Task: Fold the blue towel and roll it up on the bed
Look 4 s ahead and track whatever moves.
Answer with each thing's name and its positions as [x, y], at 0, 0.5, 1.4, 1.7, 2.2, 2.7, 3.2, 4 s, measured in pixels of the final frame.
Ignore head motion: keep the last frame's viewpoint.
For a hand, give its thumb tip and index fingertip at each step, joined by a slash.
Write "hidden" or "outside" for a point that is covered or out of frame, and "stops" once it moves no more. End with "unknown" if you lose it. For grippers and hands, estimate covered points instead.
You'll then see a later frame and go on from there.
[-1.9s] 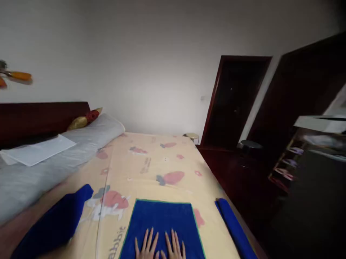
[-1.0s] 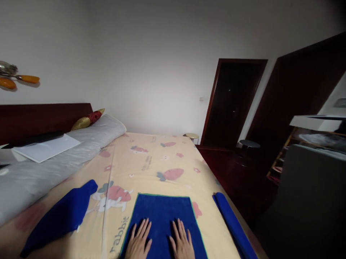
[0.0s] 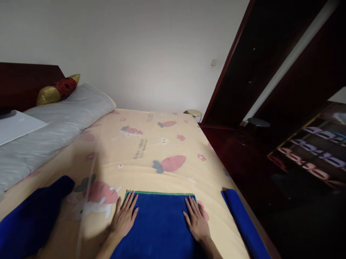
blue towel with green trim: [159, 229] [159, 229] [159, 229] [159, 229] [159, 229] [160, 239] stops
left hand: [138, 208]/[138, 194] [146, 205]/[145, 191] [127, 248]/[129, 229] outside/[129, 258] outside outside outside outside
right hand: [184, 214]/[186, 199] [177, 208]/[179, 195] unknown

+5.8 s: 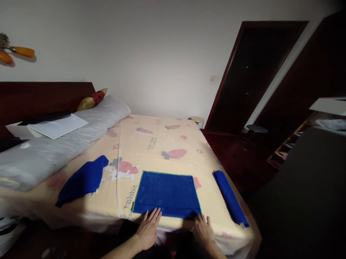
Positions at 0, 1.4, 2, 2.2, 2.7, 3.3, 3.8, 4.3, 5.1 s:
left hand: [154, 236]/[163, 213] [151, 236]/[161, 212] [137, 222]/[144, 202] [140, 218]/[147, 201] [134, 210]/[143, 204] [132, 208]/[138, 208] [130, 212]/[135, 209] [132, 207]/[134, 205] [144, 214]/[153, 205]

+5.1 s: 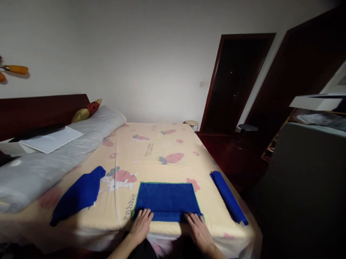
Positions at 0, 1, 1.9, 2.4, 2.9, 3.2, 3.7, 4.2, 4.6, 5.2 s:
blue towel with green trim: [167, 201] [167, 203] [167, 202] [167, 208] stops
left hand: [144, 224]/[153, 214] [149, 230]/[157, 218] [138, 219]/[145, 215] [136, 220]/[140, 217] [138, 216]/[144, 208] [154, 237]/[166, 218] [146, 226]/[149, 213] unknown
right hand: [196, 229]/[185, 215] [175, 234]/[166, 218] [204, 222]/[196, 217] [201, 223]/[197, 219] [200, 221]/[191, 211] [186, 242]/[173, 218] [196, 231]/[186, 218] [194, 229]/[185, 214] [183, 242]/[173, 222] [201, 225]/[192, 216]

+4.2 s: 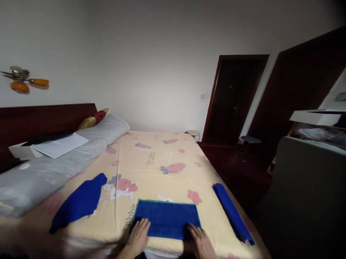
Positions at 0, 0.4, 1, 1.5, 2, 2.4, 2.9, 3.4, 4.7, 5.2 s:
right hand: [196, 246]/[186, 228] outside/[173, 237] [203, 242]/[194, 232] [202, 236]/[197, 233] [203, 233]/[197, 223] [189, 254]/[177, 231] [205, 237]/[197, 235] [206, 242]/[194, 226] [205, 242]/[194, 225] [207, 238]/[194, 226]

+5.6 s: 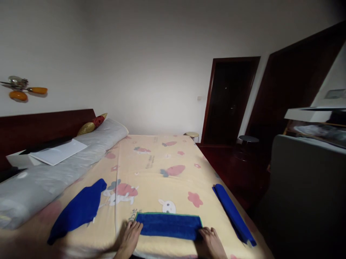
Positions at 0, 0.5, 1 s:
blue towel with green trim: [169, 225] [169, 234] [169, 230]
left hand: [136, 230]/[143, 224] [134, 237]/[140, 230] [151, 243]/[160, 224]
right hand: [207, 237]/[197, 231] [203, 238]/[198, 231] [190, 244]/[181, 225]

